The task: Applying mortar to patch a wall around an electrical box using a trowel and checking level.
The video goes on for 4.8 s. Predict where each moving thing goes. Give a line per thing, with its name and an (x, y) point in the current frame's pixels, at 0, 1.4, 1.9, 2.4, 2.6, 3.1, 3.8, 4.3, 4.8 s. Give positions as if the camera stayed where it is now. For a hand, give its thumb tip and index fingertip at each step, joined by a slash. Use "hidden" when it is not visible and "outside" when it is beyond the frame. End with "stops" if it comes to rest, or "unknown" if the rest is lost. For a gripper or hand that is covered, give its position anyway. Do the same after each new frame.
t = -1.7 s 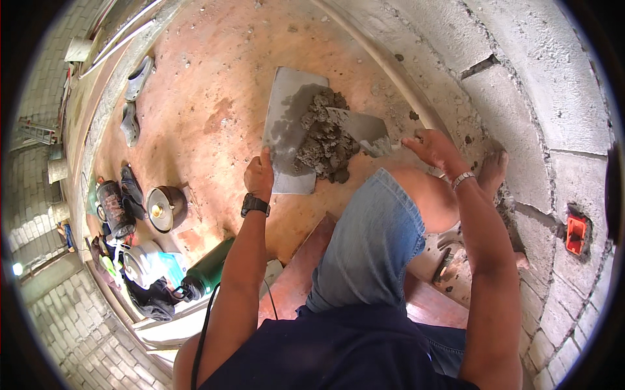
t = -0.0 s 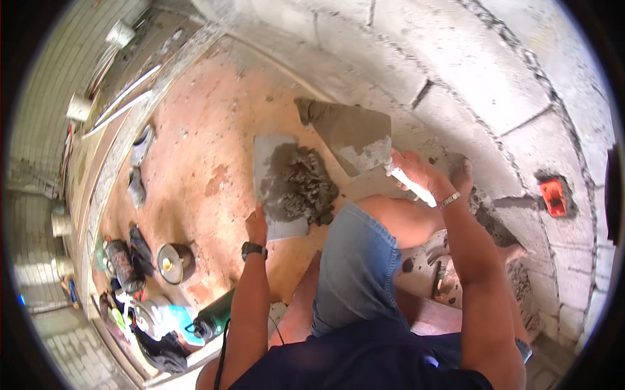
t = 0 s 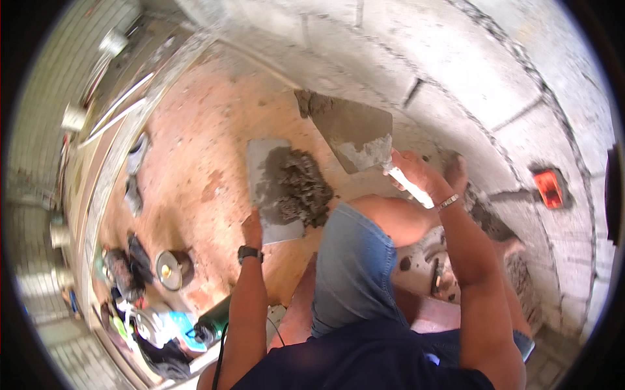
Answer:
metal trowel with pale wooden handle: (359, 138) (497, 202) (523, 189) (537, 164) (539, 159) (556, 124) (577, 283) (523, 293) (515, 289)
left hand: (253, 209)/(258, 218) (503, 164)/(504, 166) (516, 144)/(516, 150) (514, 141)/(516, 152) (514, 144)/(515, 152) (515, 153)/(514, 156) (519, 150)/(516, 148) (530, 146)/(526, 142) (544, 158)/(541, 150)
right hand: (387, 151)/(389, 175) (476, 219)/(462, 217) (508, 195)/(482, 190) (537, 158)/(520, 146) (544, 149)/(517, 139) (570, 122)/(556, 115) (602, 247)/(586, 248) (520, 313)/(503, 311) (509, 309)/(492, 307)

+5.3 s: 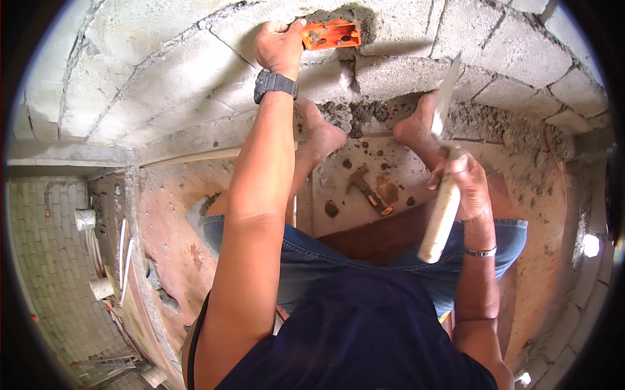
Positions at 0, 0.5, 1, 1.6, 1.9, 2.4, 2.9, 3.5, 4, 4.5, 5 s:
metal trowel with pale wooden handle: (440, 115) (453, 51) (388, 18) (406, 35) (441, 68) (237, 130) (243, 171) (246, 183) (246, 203) (256, 182) (250, 191)
left hand: (300, 23)/(287, 32) (314, 51)/(324, 63) (312, 34)/(333, 43) (313, 32)/(335, 42) (298, 41)/(328, 55) (177, 222)/(185, 230) (217, 248)/(230, 257) stops
right hand: (452, 164)/(440, 158) (465, 138)/(472, 130) (428, 79)/(436, 58) (425, 102)/(438, 82) (461, 151)/(475, 120) (269, 123)/(255, 109) (261, 149)/(255, 144) (263, 163)/(257, 158) (260, 176)/(254, 175) (275, 164)/(268, 157) (269, 176)/(264, 169)

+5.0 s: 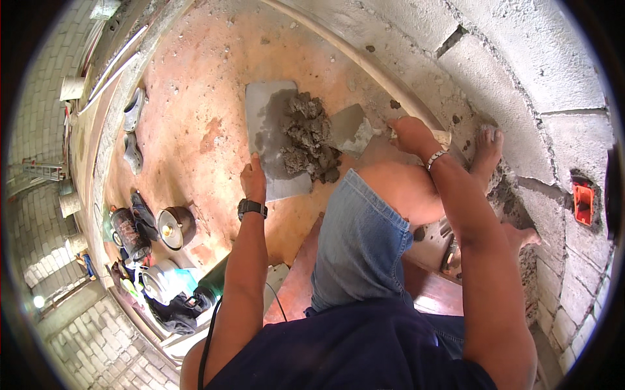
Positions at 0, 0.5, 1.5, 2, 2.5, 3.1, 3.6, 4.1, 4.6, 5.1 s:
metal trowel with pale wooden handle: (355, 130) (372, 122) (583, 280) (594, 265) hidden (599, 250) hidden (602, 252) (596, 261) (585, 291)
left hand: (255, 154)/(260, 171) (257, 155)/(259, 168) (565, 199)/(544, 181) (587, 188)/(566, 185) (591, 187)/(572, 183) (586, 179)/(574, 181) (582, 172)/(574, 181) (582, 189)/(560, 176) (586, 179)/(573, 177) (584, 180)/(572, 169)
right hand: (394, 142)/(394, 129) (406, 141)/(407, 119) (556, 310)/(561, 304) (575, 296)/(571, 297) (592, 291)/(587, 299) (578, 286)/(577, 284) (580, 303)/(577, 305) (583, 285)/(579, 293) (581, 288)/(576, 294) (561, 319)/(559, 323)

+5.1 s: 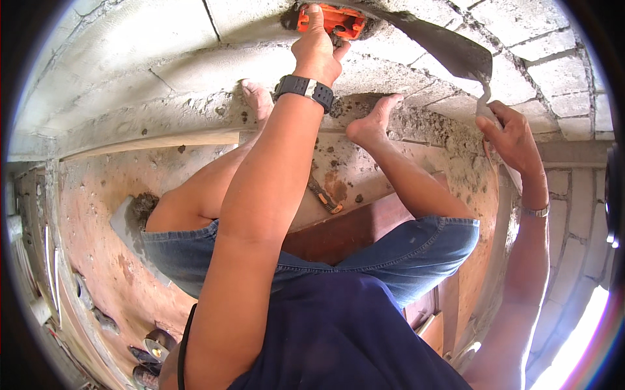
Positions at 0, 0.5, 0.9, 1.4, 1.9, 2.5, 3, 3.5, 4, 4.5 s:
metal trowel with pale wooden handle: (469, 60) (417, 14) (483, 57) (451, 50) (548, 70) (517, 98) (258, 74) (158, 167) (181, 184) (186, 193)
left hand: (314, 10)/(317, 21) (311, 13)/(321, 19) (304, 11)/(326, 24) (315, 8)/(316, 22) (322, 7)/(329, 17) (302, 49)/(309, 60) (148, 212)/(143, 205) (173, 281)/(172, 284) (179, 281)/(173, 290) (183, 279)/(173, 290)
right hand: (478, 115)/(488, 120) (434, 67)/(449, 61) (466, 117)/(473, 114) (467, 95)/(478, 88) (446, 73)/(465, 81) (506, 174)/(510, 164) (308, 117)/(306, 97) (179, 146)/(169, 143) (189, 159)/(183, 161) (197, 176)/(189, 174)

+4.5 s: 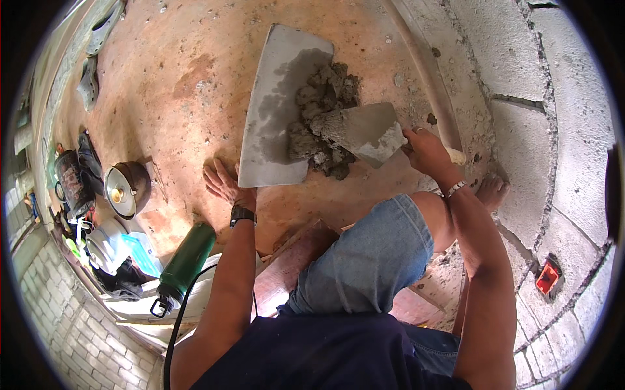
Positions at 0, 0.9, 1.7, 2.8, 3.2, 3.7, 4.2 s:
metal trowel with pale wooden handle: (375, 135) (515, 200) (508, 320) (534, 342) (501, 331) (518, 320) (530, 343)
left hand: (242, 164)/(216, 158) (242, 149)/(217, 142) (530, 256)/(530, 204) (554, 270)/(537, 252) (555, 269)/(537, 246) (558, 268)/(545, 245) (558, 270)/(545, 249)
right hand: (407, 149)/(404, 136) (499, 246)/(514, 232) (487, 332)/(489, 331) (516, 351)/(511, 354) (483, 341)/(482, 343) (501, 327)/(499, 330) (516, 345)/(510, 348)

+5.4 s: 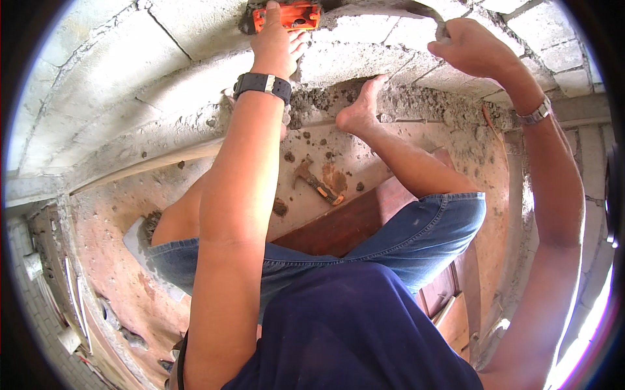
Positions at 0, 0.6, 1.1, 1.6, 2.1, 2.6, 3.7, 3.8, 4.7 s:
metal trowel with pale wooden handle: (422, 12) (401, 60) (436, 7) (427, 75) (246, 87) (244, 71) (260, 150) (286, 146) (298, 171)
left hand: (273, 4)/(285, 21) (270, 3)/(286, 23) (283, 3)/(294, 19) (290, 28)/(298, 44) (163, 97)/(170, 104) (153, 142)/(158, 148) (155, 146)/(155, 149) (155, 145)/(156, 146) (308, 48)/(281, 21)
right hand: (433, 45)/(452, 50) (397, 100)/(409, 101) (431, 80)/(442, 81) (419, 156)/(431, 151) (261, 136)/(274, 134) (237, 112)/(245, 120) (279, 175)/(290, 167) (296, 176)/(308, 174) (309, 196)/(321, 191)

